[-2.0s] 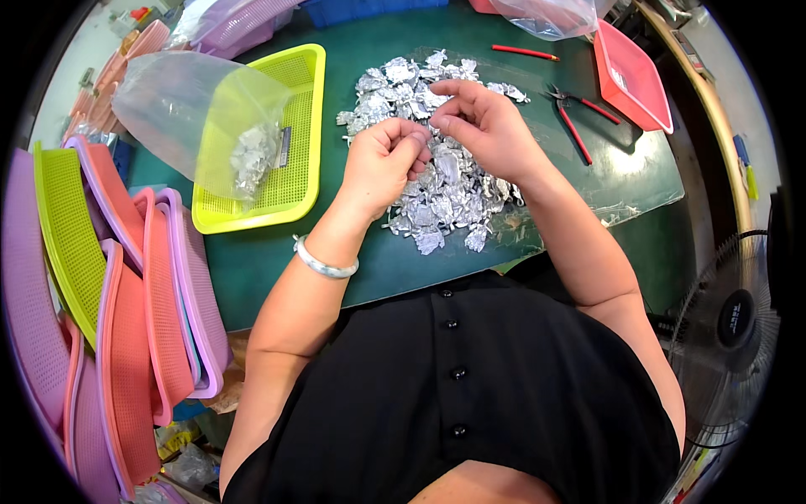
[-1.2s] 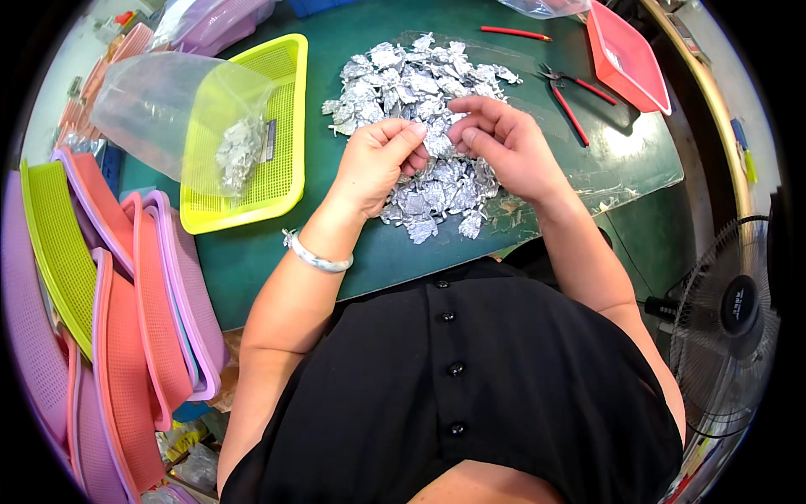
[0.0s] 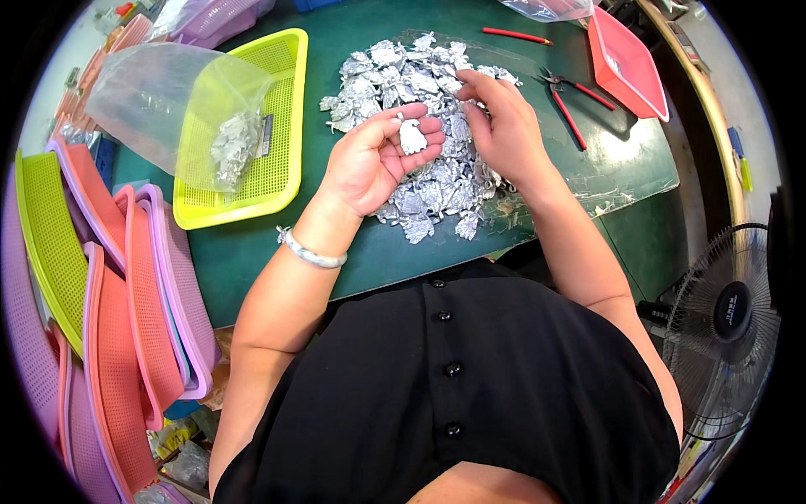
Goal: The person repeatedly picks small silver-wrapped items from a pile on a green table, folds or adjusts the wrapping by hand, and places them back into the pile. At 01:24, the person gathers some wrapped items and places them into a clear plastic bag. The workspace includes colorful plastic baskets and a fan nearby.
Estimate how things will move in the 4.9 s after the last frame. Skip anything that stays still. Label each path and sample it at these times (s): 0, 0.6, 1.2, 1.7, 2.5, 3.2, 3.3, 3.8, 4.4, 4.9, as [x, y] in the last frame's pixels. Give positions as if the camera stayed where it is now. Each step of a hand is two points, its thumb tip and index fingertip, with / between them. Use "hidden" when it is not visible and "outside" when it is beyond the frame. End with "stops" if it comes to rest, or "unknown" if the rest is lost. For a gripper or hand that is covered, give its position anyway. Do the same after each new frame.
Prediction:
small flat silver piece: [412, 137] [411, 136] [411, 159] [413, 160] [415, 161] hidden hidden hidden hidden hidden
small flat silver piece: hidden [455, 123] [445, 140] [442, 143] [428, 139] [413, 152] [406, 157] hidden hidden hidden
small flat silver piece: hidden hidden hidden hidden hidden hidden [473, 113] [436, 132] [438, 144] [437, 141]
left hand: [395, 119]/[423, 111] [389, 112]/[422, 111] [422, 136]/[434, 130] [438, 145]/[443, 145] [415, 136]/[435, 132] [413, 132]/[430, 120] [412, 128]/[425, 123] [418, 127]/[422, 125] [426, 142]/[430, 128] [427, 146]/[428, 128]
right hand: [472, 105]/[462, 74] [461, 107]/[451, 77] [462, 110]/[443, 82] [442, 116]/[435, 89] [474, 125]/[456, 93] [487, 106]/[472, 72] [485, 107]/[479, 69] [454, 121]/[449, 86] [463, 128]/[454, 89] [466, 125]/[455, 85]

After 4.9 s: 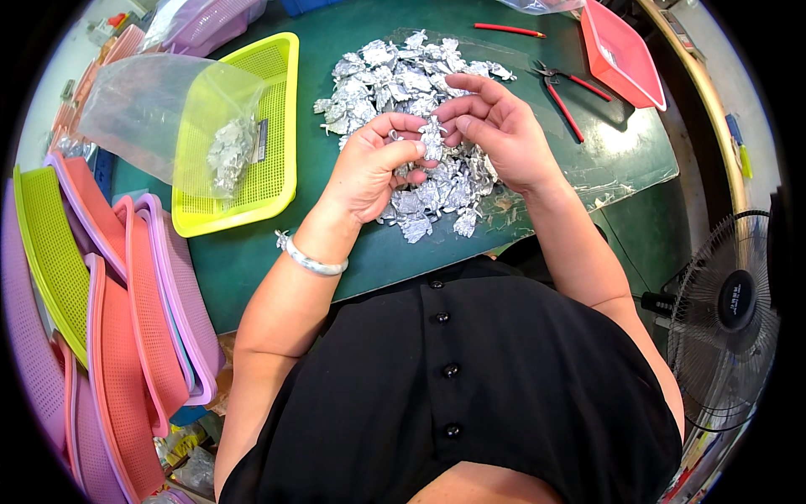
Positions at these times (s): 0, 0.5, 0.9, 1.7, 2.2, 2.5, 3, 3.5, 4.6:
small flat silver piece: [431, 139] [429, 143] [429, 143] [402, 155] hidden hidden hidden hidden hidden
small flat silver piece: hidden hidden hidden hidden [433, 125] [425, 139] [425, 138] [411, 133] hidden
left hand: [421, 145]/[421, 126] [415, 141]/[418, 126] [415, 138]/[418, 128] [407, 126]/[406, 126] [412, 124]/[414, 117] [408, 120]/[414, 119] [405, 120]/[416, 118] [388, 118]/[407, 107] [409, 132]/[412, 123]
right hand: [459, 122]/[447, 82] [452, 129]/[443, 88] [451, 131]/[441, 87] [459, 108]/[445, 70] [447, 122]/[436, 80] [443, 131]/[428, 95] [448, 138]/[437, 98] [452, 127]/[447, 91] [456, 116]/[433, 72]

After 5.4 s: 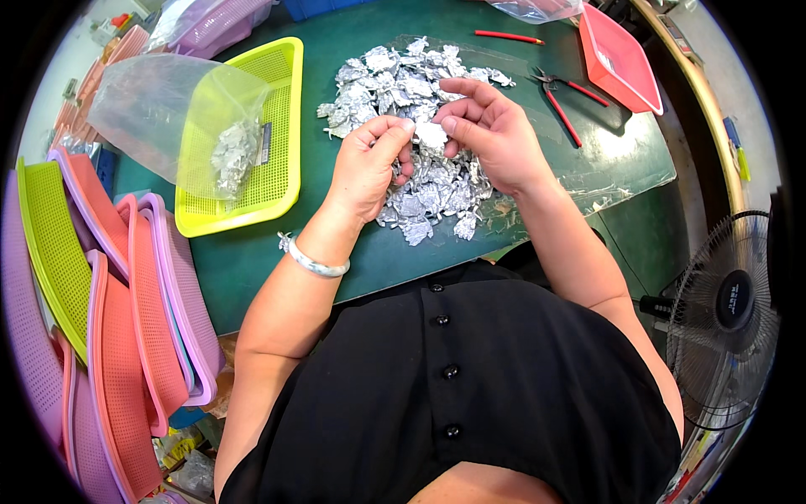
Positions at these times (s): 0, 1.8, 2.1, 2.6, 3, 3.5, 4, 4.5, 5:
small flat silver piece: [431, 135] [383, 149] hidden hidden hidden hidden hidden hidden hidden
small flat silver piece: hidden hidden hidden [429, 138] [419, 144] [419, 145] [420, 127] [404, 126] [398, 137]
left hand: [409, 126]/[413, 132] [381, 117]/[392, 111] [406, 135]/[406, 126] [409, 129]/[409, 129] [402, 125]/[403, 129] [401, 125]/[403, 129] [402, 118]/[408, 123] [375, 115]/[406, 106] [370, 113]/[396, 115]
right hand: [447, 120]/[442, 88] [450, 150]/[425, 107] [452, 142]/[429, 96] [446, 131]/[440, 90] [446, 136]/[435, 108] [443, 142]/[429, 112] [436, 138]/[431, 98] [449, 135]/[448, 94] [534, 147]/[539, 119]

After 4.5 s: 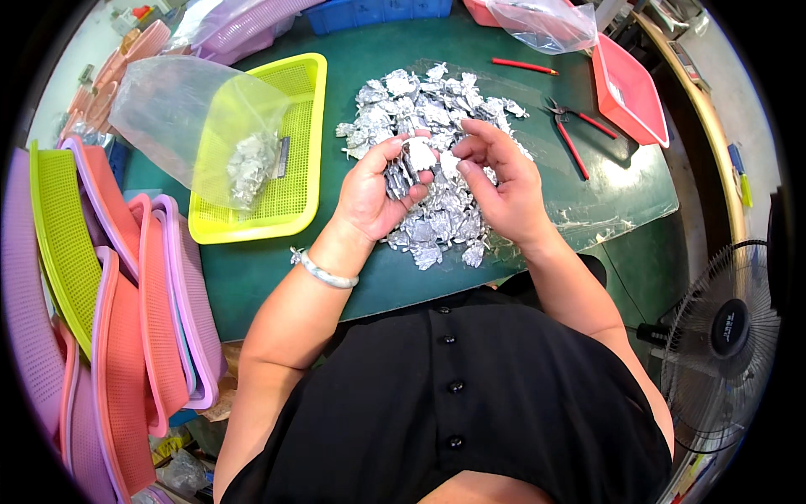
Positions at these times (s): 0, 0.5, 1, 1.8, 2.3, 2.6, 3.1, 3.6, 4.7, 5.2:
clear plastic bag: [200, 126] [200, 126] [200, 126] [200, 126] [201, 129] [196, 127] [230, 126] [226, 138] [256, 123] [256, 123]
small flat silver piece: [421, 154] [414, 164] [395, 170] hidden hidden hidden hidden hidden hidden hidden
small flat silver piece: hidden hidden hidden hidden hidden hidden hidden hidden [528, 201] [486, 204]
left hand: [394, 141]/[424, 134] [389, 139]/[414, 142] [395, 145]/[405, 133] [112, 32]/[105, 33] [121, 78]/[122, 71] [133, 81]/[134, 77] [255, 38]/[266, 32] [251, 97]/[255, 95] [475, 179]/[480, 178] [472, 178]/[481, 186]
right hand: [464, 166]/[466, 126] [543, 178]/[550, 151] [555, 184]/[562, 162] [548, 173]/[550, 157] [542, 169]/[543, 155] [544, 172]/[544, 160] [550, 173]/[549, 163] [544, 176]/[544, 164] [528, 214]/[540, 177] [493, 222]/[505, 177]

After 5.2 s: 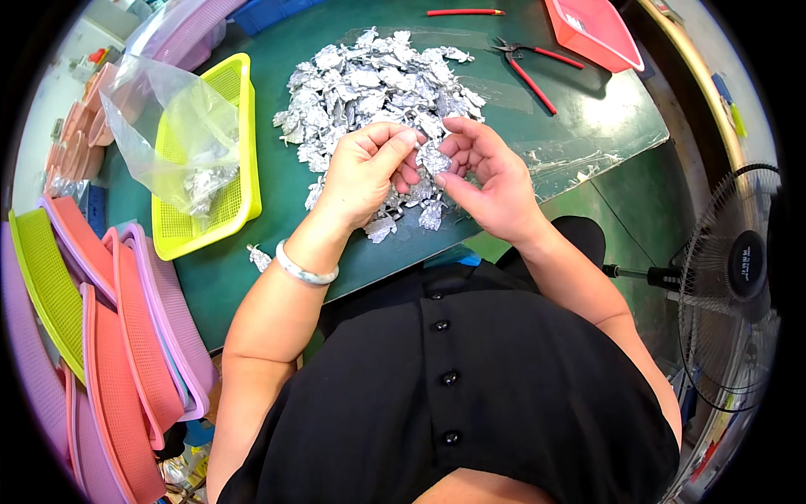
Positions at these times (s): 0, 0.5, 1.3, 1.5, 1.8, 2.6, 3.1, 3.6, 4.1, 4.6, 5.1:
small flat silver piece: [432, 159] [422, 163] [424, 159] [419, 152] [412, 151] hidden hidden hidden [392, 165] [390, 166] hidden
small flat silver piece: hidden hidden hidden hidden hidden [481, 149] [442, 161] [430, 137] [413, 137] [401, 143] [386, 167]
left hand: [409, 134]/[423, 141] [402, 128]/[418, 139] [407, 131]/[419, 129] [402, 128]/[419, 123] [391, 126]/[412, 111] [408, 138]/[425, 132] [427, 154]/[431, 159] [414, 136]/[415, 134] [389, 124]/[422, 115] [374, 124]/[411, 119] [384, 128]/[402, 122]
right hand: [444, 177]/[447, 125] [453, 168]/[446, 130] [448, 164]/[448, 124] [444, 166]/[447, 120] [477, 153]/[476, 113] [498, 152]/[498, 114] [452, 132]/[442, 91] [449, 150]/[447, 109] [448, 160]/[445, 111] [476, 132]/[476, 93] [472, 138]/[450, 95]

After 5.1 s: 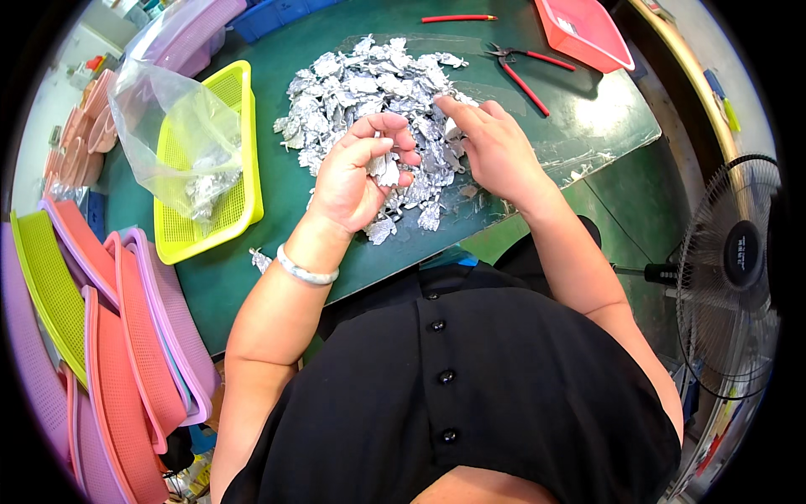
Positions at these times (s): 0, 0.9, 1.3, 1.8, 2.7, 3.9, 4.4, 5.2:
small flat silver piece: hidden [421, 159] [419, 162] [397, 145] [385, 177] hidden hidden hidden
small flat silver piece: hidden hidden hidden hidden [456, 142] [422, 146] [410, 142] [387, 162]
left hand: [383, 132]/[400, 126] [405, 134]/[417, 137] [404, 131]/[419, 137] [374, 128]/[407, 119] [399, 138]/[413, 132] [404, 140]/[412, 140] [396, 129]/[422, 129] [384, 131]/[406, 131]
right hand: [467, 141]/[445, 100] [445, 150]/[431, 123] [442, 157]/[431, 126] [437, 159]/[434, 114] [471, 167]/[467, 131] [443, 150]/[440, 112] [435, 158]/[432, 116] [467, 173]/[456, 134]

